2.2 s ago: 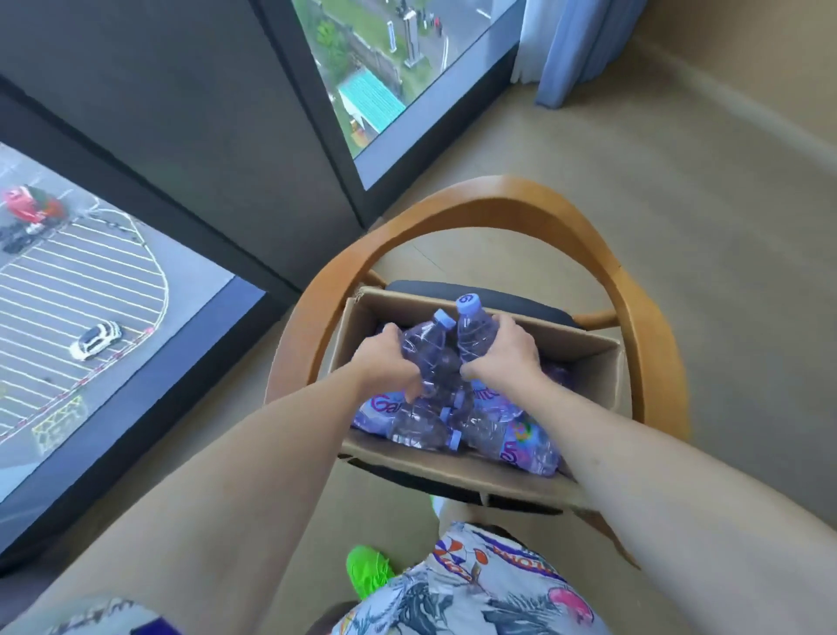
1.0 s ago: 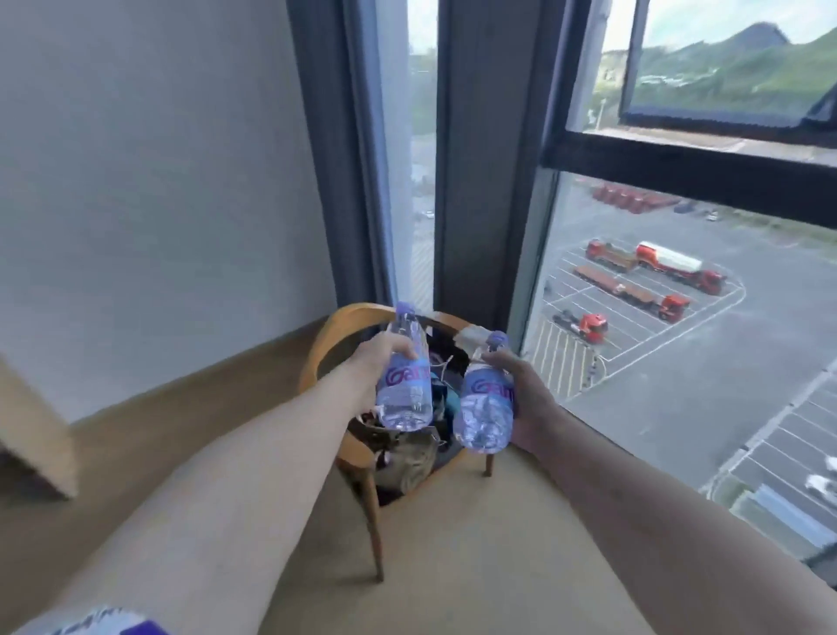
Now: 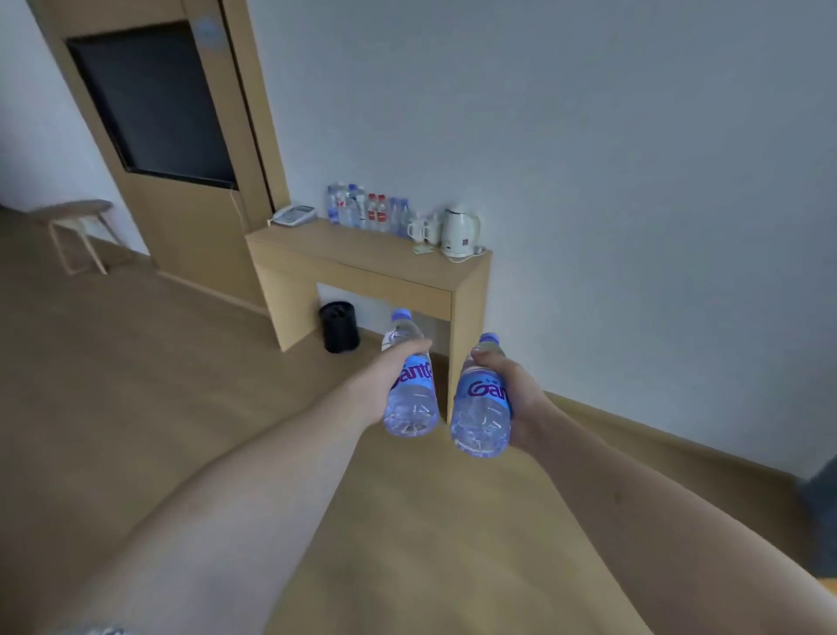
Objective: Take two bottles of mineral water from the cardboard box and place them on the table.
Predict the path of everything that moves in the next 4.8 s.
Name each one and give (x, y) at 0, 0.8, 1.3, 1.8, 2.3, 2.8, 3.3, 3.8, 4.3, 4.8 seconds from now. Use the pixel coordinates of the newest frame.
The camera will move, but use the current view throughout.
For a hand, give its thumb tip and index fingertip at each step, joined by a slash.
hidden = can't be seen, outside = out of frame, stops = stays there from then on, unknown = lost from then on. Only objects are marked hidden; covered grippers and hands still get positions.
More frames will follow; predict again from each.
Ganten water bottle with purple cap: (409, 377) (268, 264) (248, 248) (255, 211) (262, 195) (271, 188) (302, 193) (314, 197) stops
Ganten water bottle with purple cap: (483, 399) (303, 262) (275, 238) (278, 204) (281, 193) (285, 188) (309, 195) (313, 199) (310, 196) (306, 194)
left hand: (438, 347)/(427, 370) (287, 248)/(285, 262) (262, 236)/(261, 248) (266, 197)/(265, 212) (273, 188)/(273, 194) (282, 177)/(282, 185) (310, 187)/(308, 190) (319, 199)/(320, 197) stops
right hand: (467, 358)/(468, 376) (300, 246)/(309, 256) (271, 227)/(274, 237) (278, 192)/(277, 206) (283, 186)/(287, 197) (293, 179)/(297, 189) (313, 193)/(317, 195) (315, 198)/(323, 200) (312, 197)/(322, 197) (308, 198)/(315, 195)

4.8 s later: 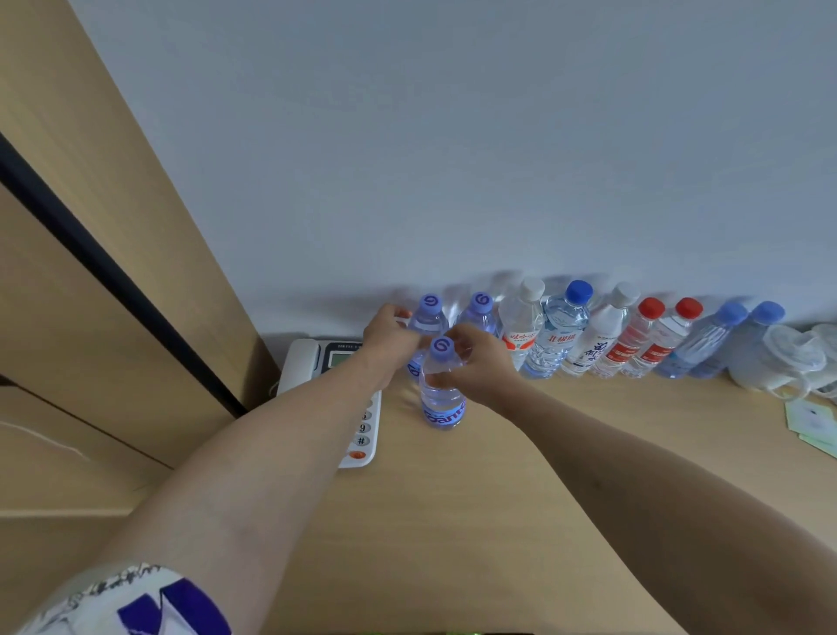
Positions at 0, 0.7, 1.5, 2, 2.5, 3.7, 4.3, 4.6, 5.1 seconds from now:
Ganten water bottle with purple cap: (442, 385) (430, 387) (438, 417) (438, 417) hidden hidden hidden hidden hidden
left hand: (436, 333)/(410, 314) (414, 313)/(393, 304) (585, 379)/(562, 329) outside unknown
right hand: (431, 380)/(444, 354) (427, 377)/(432, 338) (567, 436)/(616, 366) outside unknown

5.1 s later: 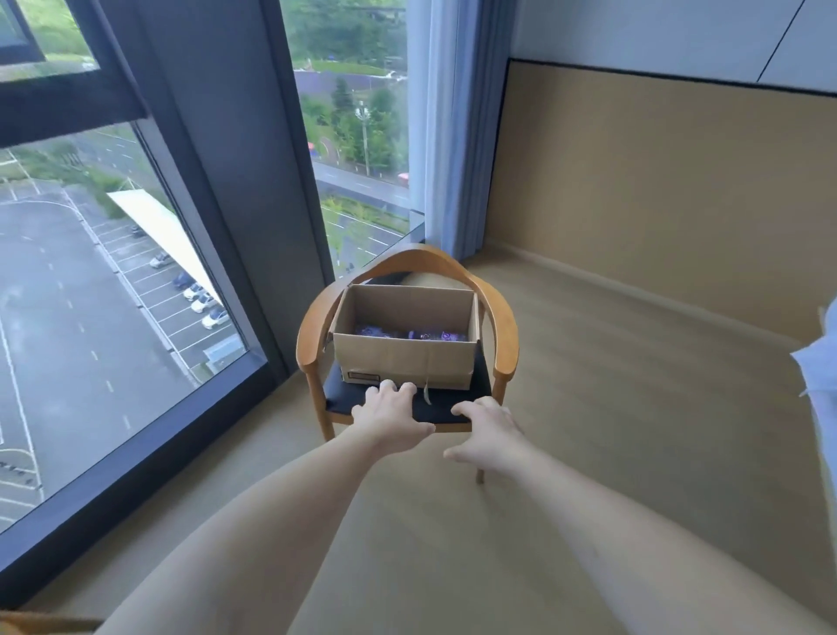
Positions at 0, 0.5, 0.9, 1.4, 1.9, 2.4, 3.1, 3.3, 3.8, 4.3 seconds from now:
Ganten water bottle with purple cap: hidden hidden (378, 341) (378, 341) (373, 342) (379, 341) (389, 299) (398, 275) (403, 232) (365, 231)
Ganten water bottle with purple cap: hidden hidden (432, 350) (432, 350) (429, 353) (433, 353) (424, 314) (425, 285) (440, 232) (419, 222)
left hand: (432, 423)/(412, 390) (425, 339)/(410, 326) (407, 325)/(399, 321) (382, 336)/(382, 328) (382, 341)/(390, 342) (384, 343)/(390, 338) (398, 294)/(401, 293) (401, 268)/(404, 270) (397, 204)/(409, 217) (375, 201)/(372, 215)
right hand: (441, 452)/(451, 409) (433, 345)/(439, 326) (427, 325)/(436, 314) (420, 343)/(422, 336) (422, 353)/(418, 346) (426, 353)/(420, 344) (415, 317)/(427, 303) (414, 288)/(430, 278) (433, 215)/(431, 224) (400, 202)/(402, 217)

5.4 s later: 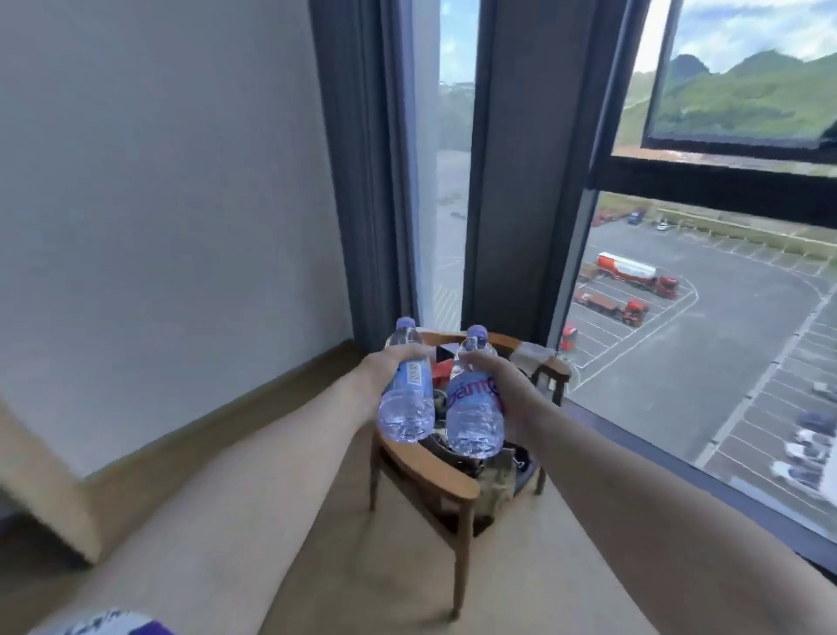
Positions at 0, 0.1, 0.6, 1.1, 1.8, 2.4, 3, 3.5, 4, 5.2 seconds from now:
Ganten water bottle with purple cap: (407, 384) (352, 385) (41, 405) outside outside outside outside outside outside outside
Ganten water bottle with purple cap: (475, 395) (423, 390) (156, 377) outside outside outside outside outside outside outside
left hand: (436, 356)/(430, 365) (378, 358)/(369, 372) (74, 371)/(67, 396) outside outside outside outside outside outside outside
right hand: (455, 365)/(452, 378) (402, 359)/(403, 375) (115, 360)/(130, 374) outside outside outside outside outside outside outside

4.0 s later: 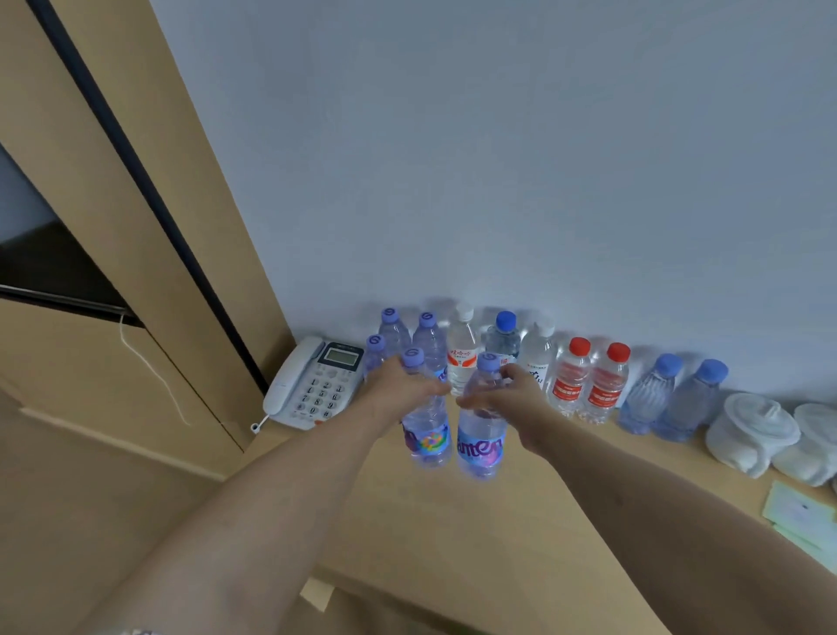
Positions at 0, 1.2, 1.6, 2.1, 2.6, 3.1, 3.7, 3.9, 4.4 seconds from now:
Ganten water bottle with purple cap: (424, 410) (400, 386) (397, 382) (395, 375) (395, 374) (384, 368) (384, 368) (384, 368) hidden
Ganten water bottle with purple cap: (483, 416) (453, 395) (451, 392) (453, 387) (449, 384) (446, 385) (456, 364) (456, 364) hidden
left hand: (454, 383)/(432, 373) (426, 368)/(411, 362) (436, 372)/(414, 362) (432, 372)/(415, 358) (431, 368)/(415, 359) (422, 352)/(420, 341) (525, 407)/(534, 368) (633, 503)/(633, 450) unknown
right hand: (460, 407)/(480, 382) (458, 386)/(459, 368) (437, 385)/(458, 362) (452, 377)/(461, 357) (444, 373)/(462, 357) (443, 366)/(469, 340) (520, 436)/(576, 397) (626, 531)/(712, 493) unknown

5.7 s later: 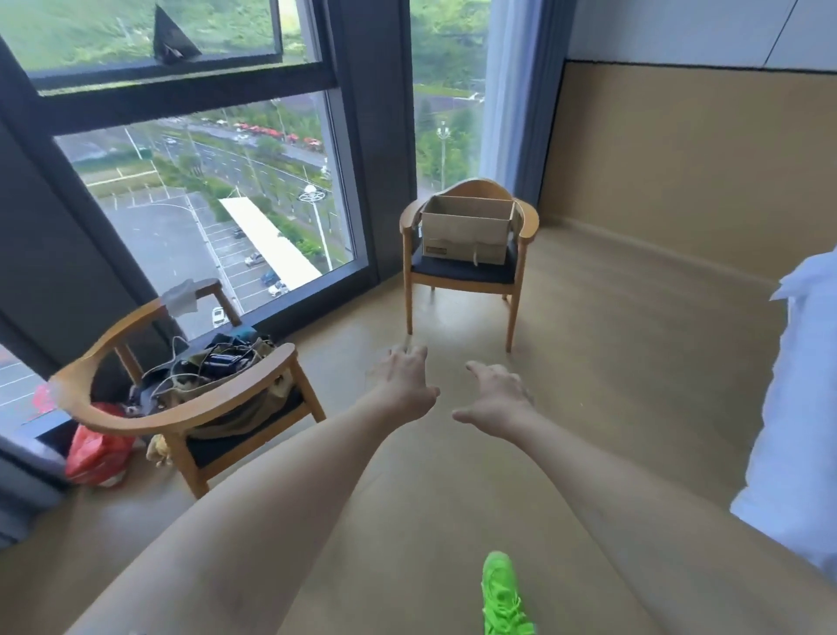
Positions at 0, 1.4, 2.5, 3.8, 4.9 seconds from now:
Ganten water bottle with purple cap: hidden hidden (448, 212) (450, 226) (389, 163)
Ganten water bottle with purple cap: hidden hidden (468, 218) (475, 229) (405, 157)
left hand: (439, 386)/(422, 354) (455, 185)/(451, 176) (452, 212)/(450, 212) (452, 226)/(454, 226) (395, 148)/(394, 161)
right hand: (450, 409)/(469, 360) (458, 193)/(470, 183) (464, 219)/(473, 221) (466, 228)/(474, 232) (396, 147)/(393, 158)

